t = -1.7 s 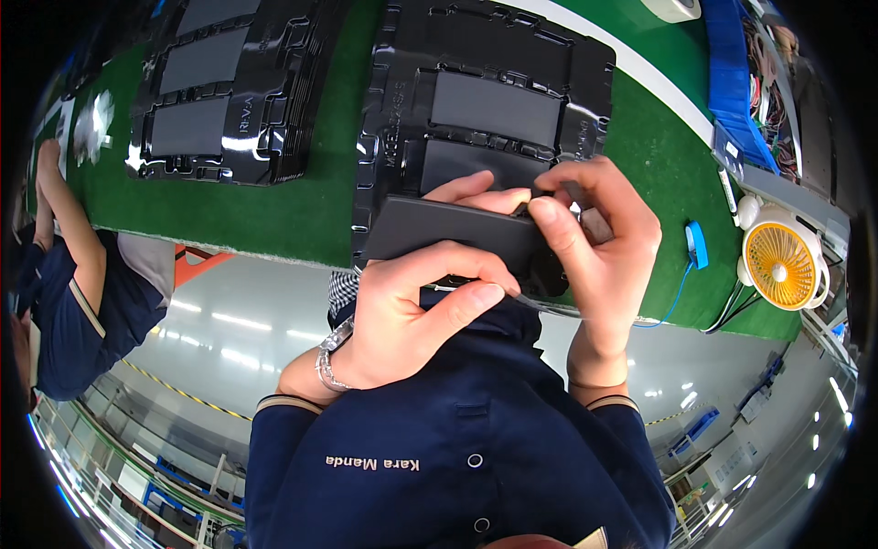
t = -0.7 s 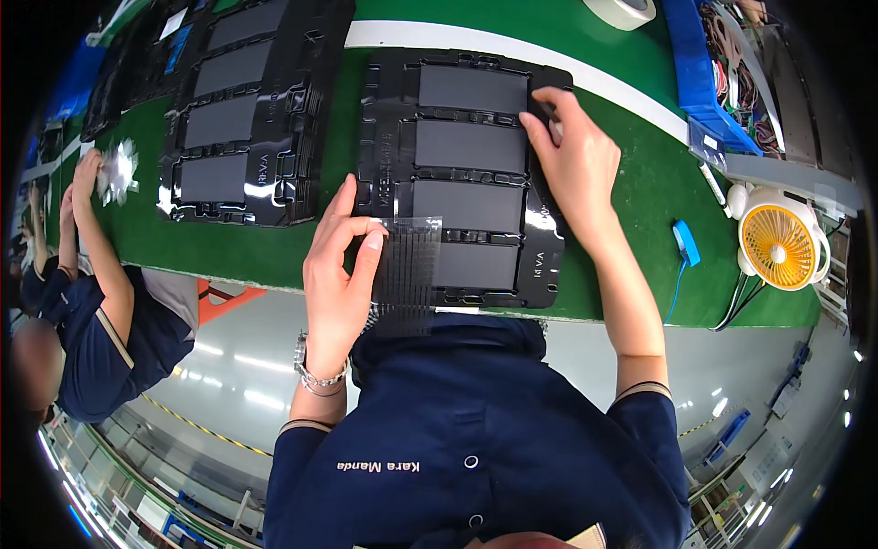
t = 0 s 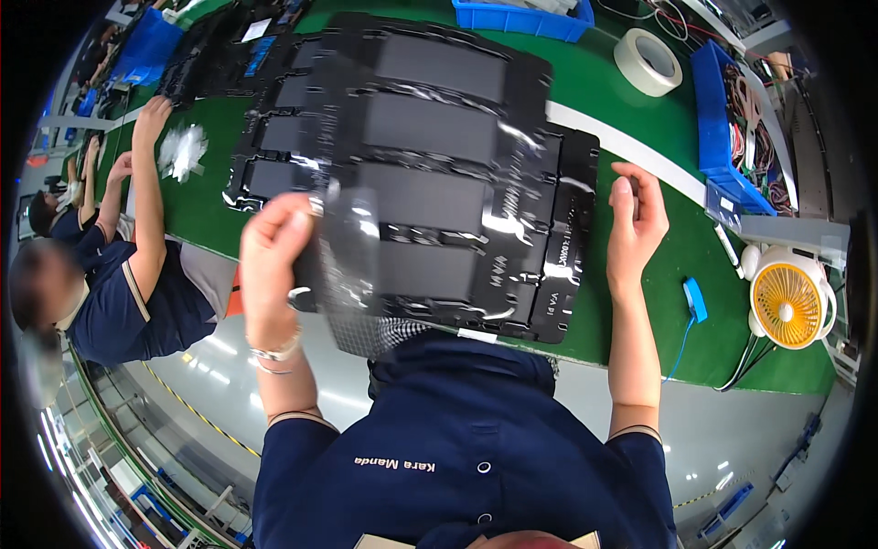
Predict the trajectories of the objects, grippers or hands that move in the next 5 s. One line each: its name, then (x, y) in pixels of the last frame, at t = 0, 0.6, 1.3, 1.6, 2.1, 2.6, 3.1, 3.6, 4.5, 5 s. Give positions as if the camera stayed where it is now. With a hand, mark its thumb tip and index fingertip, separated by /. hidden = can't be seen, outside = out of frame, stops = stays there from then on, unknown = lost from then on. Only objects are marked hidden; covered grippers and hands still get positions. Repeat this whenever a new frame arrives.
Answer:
clear sheet of black adhesive strips: (351, 272) (257, 187) (259, 165) (265, 159) (334, 237) (463, 277) (452, 287) (455, 287) (450, 283) (437, 302)
black plastic tray of panels: (418, 165) (315, 109) (317, 121) stops
dark gray rectangular panel: (439, 66) (316, 42) (327, 50) (327, 50) (327, 50) (327, 50) hidden hidden hidden hidden
left hand: (307, 216)/(315, 212) (241, 142)/(249, 142) (248, 120)/(252, 120) (247, 119)/(248, 114) (298, 185)/(307, 184) (455, 255)/(455, 242) (476, 277)/(479, 268) unknown
right hand: (618, 179)/(615, 167) (572, 194)/(566, 187) (568, 195)/(562, 187) (569, 194)/(563, 187) (565, 224)/(563, 217) (509, 256)/(511, 261) (496, 271)/(501, 269) (497, 275)/(500, 269) (486, 276)/(490, 272) (541, 279)/(546, 286)

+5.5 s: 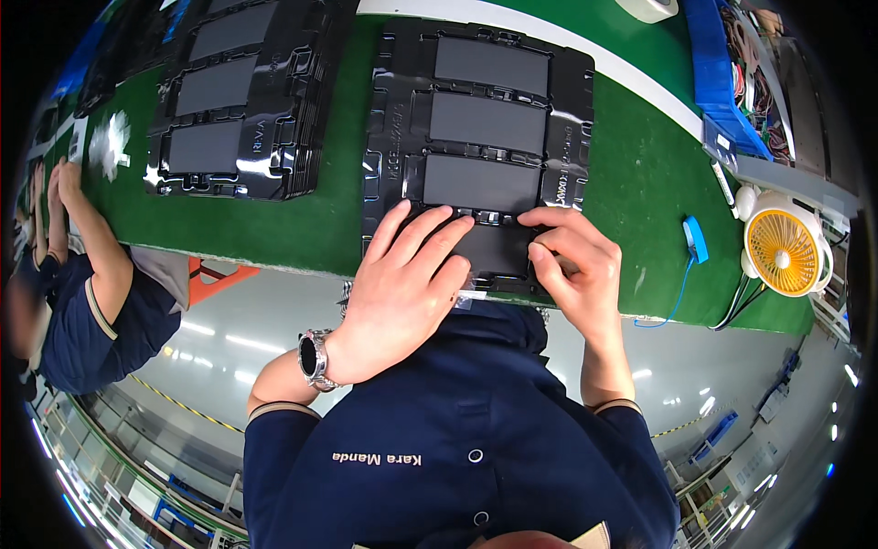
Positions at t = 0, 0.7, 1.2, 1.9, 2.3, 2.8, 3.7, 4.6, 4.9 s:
clear sheet of black adhesive strips: (429, 290) (456, 327) (457, 318) (465, 313) (465, 312) (464, 312) (410, 289) (445, 288) (444, 287)
dark gray rectangular panel: (483, 251) (440, 236) (432, 238) (439, 243) (438, 245) (437, 246) (483, 226) hidden hidden
left hand: (450, 279)/(452, 272) (457, 311)/(464, 303) (466, 295)/(473, 290) (474, 296)/(474, 292) (475, 297)/(476, 292) (473, 296)/(471, 293) (401, 264)/(406, 260) (472, 275)/(462, 263) (470, 273)/(464, 260)
right hand: (532, 248)/(539, 251) (504, 256)/(508, 258) (522, 225)/(516, 221) (498, 209)/(491, 214) (496, 207)/(489, 212) (493, 208)/(488, 214) (529, 244)/(534, 227) (486, 265)/(499, 264) (482, 267)/(493, 262)

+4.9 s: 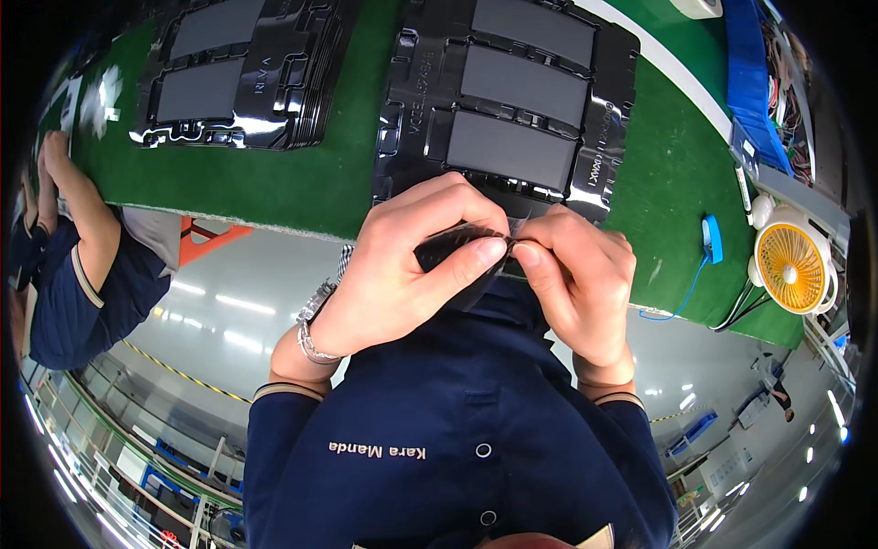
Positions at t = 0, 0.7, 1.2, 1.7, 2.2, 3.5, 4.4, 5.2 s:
clear sheet of black adhesive strips: (466, 261) (476, 246) (515, 188) (483, 275) (510, 294) (504, 290) (495, 266) (471, 230)
dark gray rectangular panel: (510, 150) (510, 150) (517, 153) (499, 173) (472, 209) (471, 220) (479, 193) (516, 142)
left hand: (499, 248)/(492, 232) (496, 230)/(485, 222) (493, 178)/(492, 174) (485, 258)/(487, 243) (510, 281)/(510, 272) (513, 291)/(513, 276) (483, 245)/(490, 231) (485, 205)/(481, 193)
right hand: (511, 242)/(524, 238) (524, 237)/(541, 239) (586, 175)/(587, 181) (565, 203)/(567, 203) (567, 197)/(562, 194) (549, 193)/(543, 197) (549, 198)/(555, 175) (533, 231)/(539, 229)

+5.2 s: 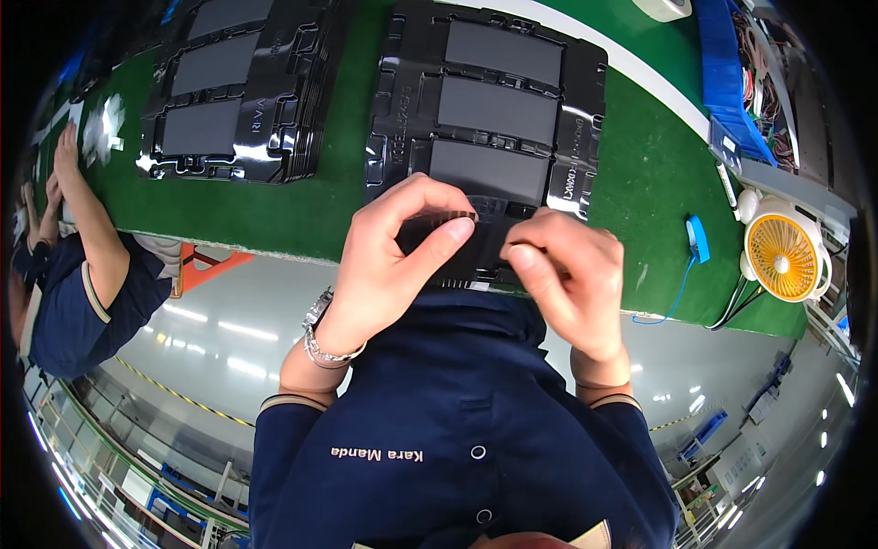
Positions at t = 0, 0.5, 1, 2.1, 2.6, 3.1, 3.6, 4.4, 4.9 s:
clear sheet of black adhesive strips: (453, 250) (452, 250) (464, 223) (439, 203) (490, 291) (498, 281) stops
dark gray rectangular panel: (498, 110) (498, 110) (498, 110) (505, 115) (460, 215) (455, 224) stops
left hand: (464, 226)/(461, 215) (482, 240)/(479, 229) (480, 201)/(474, 200) (462, 182)/(461, 172) (493, 273)/(498, 262) (512, 283)/(513, 271) (501, 280)/(502, 269) stops
right hand: (508, 247)/(514, 245) (495, 233)/(506, 233) (526, 225)/(540, 232) (563, 142)/(565, 149) (567, 186)/(555, 192) (528, 191)/(517, 194) stops

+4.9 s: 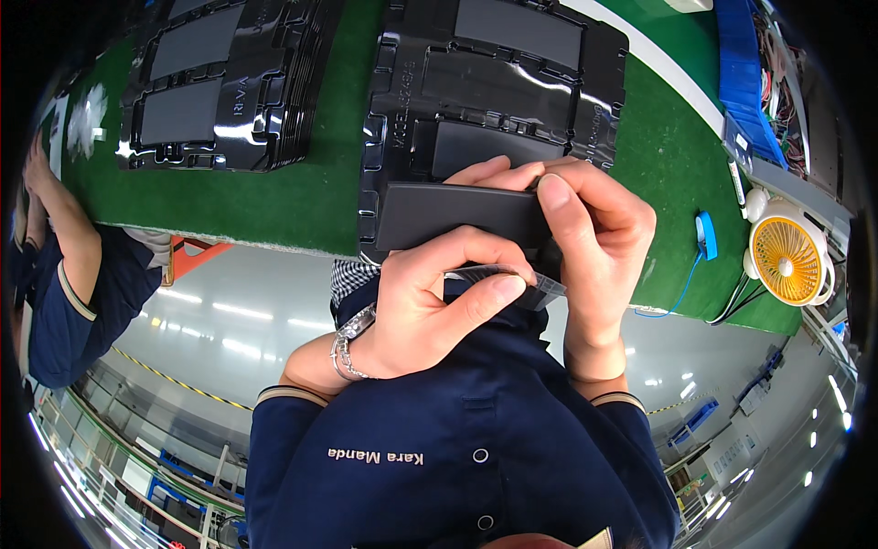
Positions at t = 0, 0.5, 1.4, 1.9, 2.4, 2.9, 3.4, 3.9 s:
clear sheet of black adhesive strips: (510, 283) (502, 281) (449, 225) (496, 219) (528, 215) (544, 233) (559, 226) (558, 229)
dark gray rectangular panel: (464, 218) (460, 210) (509, 90) (539, 95) stops
left hand: (512, 279)/(512, 266) (502, 262)/(504, 253) (439, 176)/(445, 167) (496, 159)/(500, 153) (528, 166)/(527, 161) (559, 182)/(554, 173) (576, 171)/(579, 159) (580, 171)/(578, 160)
right hand: (540, 182)/(530, 188) (525, 185)/(537, 166) (546, 100)/(570, 81) (584, 124)/(591, 128) (627, 129)/(630, 137) (629, 141)/(640, 154) (654, 147)/(665, 164) (652, 149)/(660, 161)

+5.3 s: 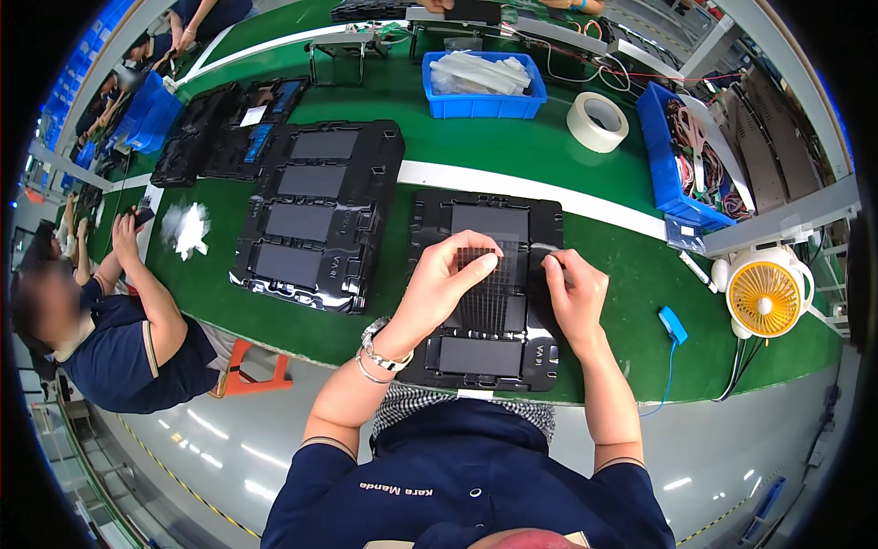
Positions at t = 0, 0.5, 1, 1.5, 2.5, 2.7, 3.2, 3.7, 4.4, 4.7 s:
dark gray rectangular panel: hidden hidden (502, 76) (502, 76) (498, 99) (493, 133) (483, 184) (482, 182) (485, 167) (487, 160)
right hand: (549, 258)/(553, 261) (543, 261)/(548, 266) (568, 238)/(562, 246) (516, 138)/(512, 137) (530, 127)/(524, 123) (547, 129)/(530, 124) (535, 147)/(514, 149) (533, 144)/(511, 145) (539, 133)/(519, 134) (541, 129)/(521, 129)

